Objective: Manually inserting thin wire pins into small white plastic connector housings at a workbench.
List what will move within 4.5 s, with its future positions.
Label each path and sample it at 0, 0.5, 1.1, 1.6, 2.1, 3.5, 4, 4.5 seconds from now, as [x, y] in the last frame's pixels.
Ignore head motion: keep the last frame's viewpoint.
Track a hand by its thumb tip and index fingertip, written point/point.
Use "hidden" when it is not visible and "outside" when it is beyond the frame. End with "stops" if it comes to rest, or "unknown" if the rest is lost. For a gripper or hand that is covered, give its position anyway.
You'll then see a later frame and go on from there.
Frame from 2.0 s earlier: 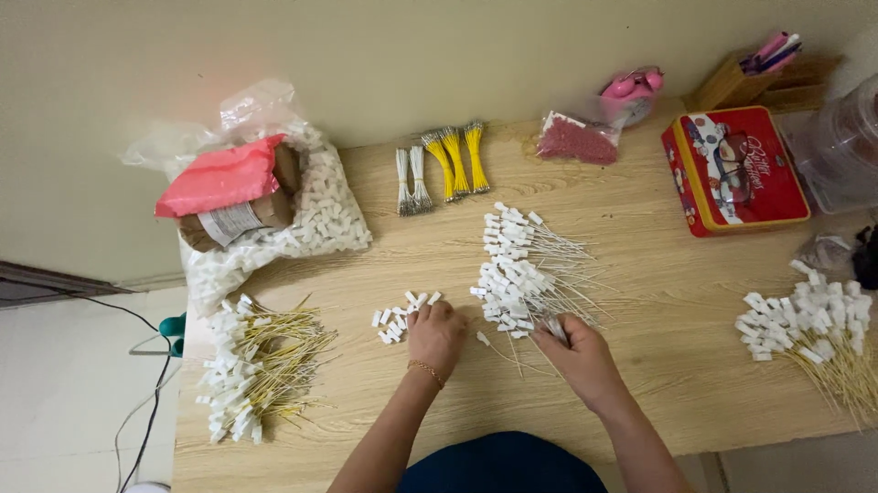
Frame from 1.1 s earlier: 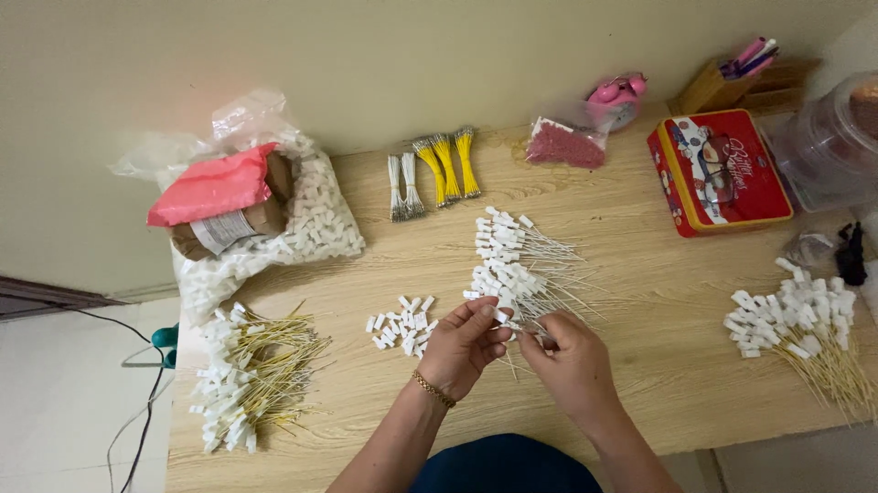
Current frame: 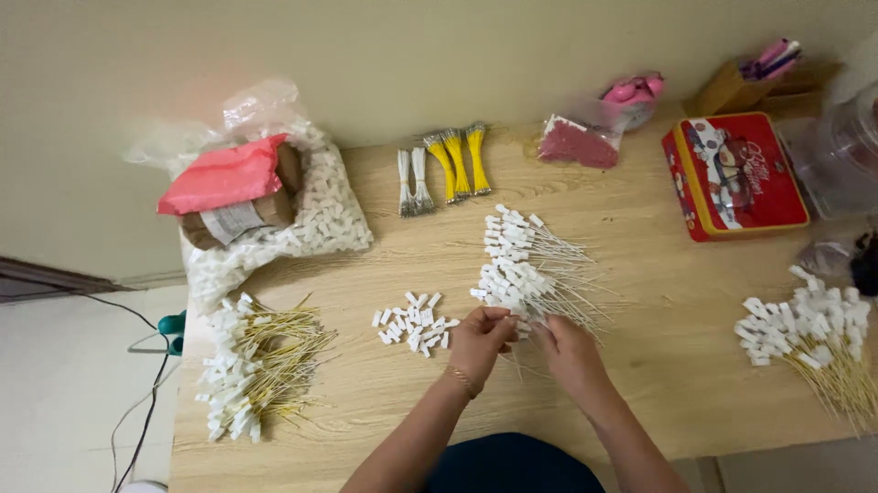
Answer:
bunch of white wires with metal pins: [539, 322] [554, 310] [553, 316] [556, 315] [556, 315] [576, 305] [556, 323] [555, 323]
white plastic connector housing: [516, 320] [502, 349] stops
white plastic connector housing: hidden hidden hidden [520, 309] [509, 312] [483, 333] stops
left hand: [510, 321]/[505, 315] [448, 307]/[438, 296] [517, 311]/[521, 303] [517, 309]/[521, 310] [499, 295]/[511, 304] [466, 323]/[460, 309] [473, 316]/[467, 304] [500, 304]/[503, 293]
right hand: [537, 332]/[540, 332] [554, 321]/[553, 320] [535, 327]/[533, 326] [537, 327]/[536, 330] [538, 327]/[538, 331] [569, 313]/[566, 315] [535, 333]/[534, 330] [535, 330]/[531, 327]

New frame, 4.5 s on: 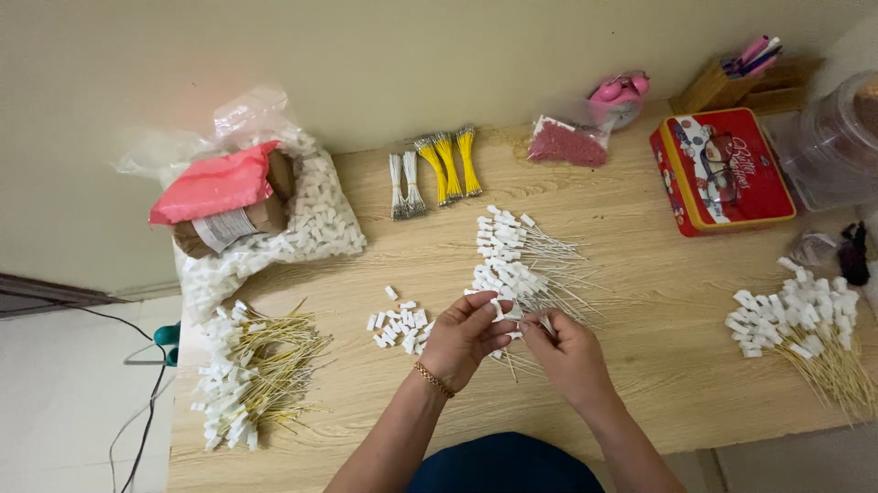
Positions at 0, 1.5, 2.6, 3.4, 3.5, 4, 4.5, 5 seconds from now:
bunch of white wires with metal pins: [545, 325] [527, 324] [544, 316] [544, 319] [545, 319] [531, 321] [531, 316] [521, 318]
white plastic connector housing: [497, 310] [504, 319] [493, 340] stops
white plastic connector housing: [391, 292] [391, 292] hidden [493, 306] [493, 308] [497, 312] stops
left hand: [491, 307]/[493, 296] [502, 312]/[496, 309] [407, 295]/[402, 288] [494, 315]/[500, 298] [495, 316]/[499, 296] [501, 322]/[503, 299] [502, 318]/[504, 299] [504, 324]/[505, 311]

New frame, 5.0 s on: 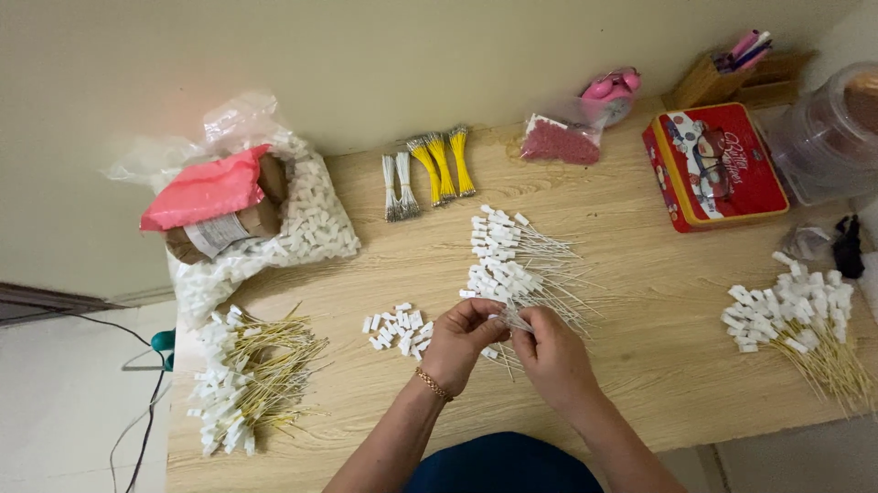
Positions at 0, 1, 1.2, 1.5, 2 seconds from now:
bunch of white wires with metal pins: [517, 319] [538, 306] [536, 314] [536, 321] [535, 313]
white plastic connector housing: [368, 323] [360, 326] [399, 319] [494, 303] hidden
left hand: [500, 326]/[501, 312] [375, 322]/[366, 315] [420, 306]/[417, 285] [495, 307]/[495, 293] [502, 313]/[505, 316]
right hand: [519, 334]/[520, 321] [531, 316]/[526, 317] [523, 323]/[521, 322] stops

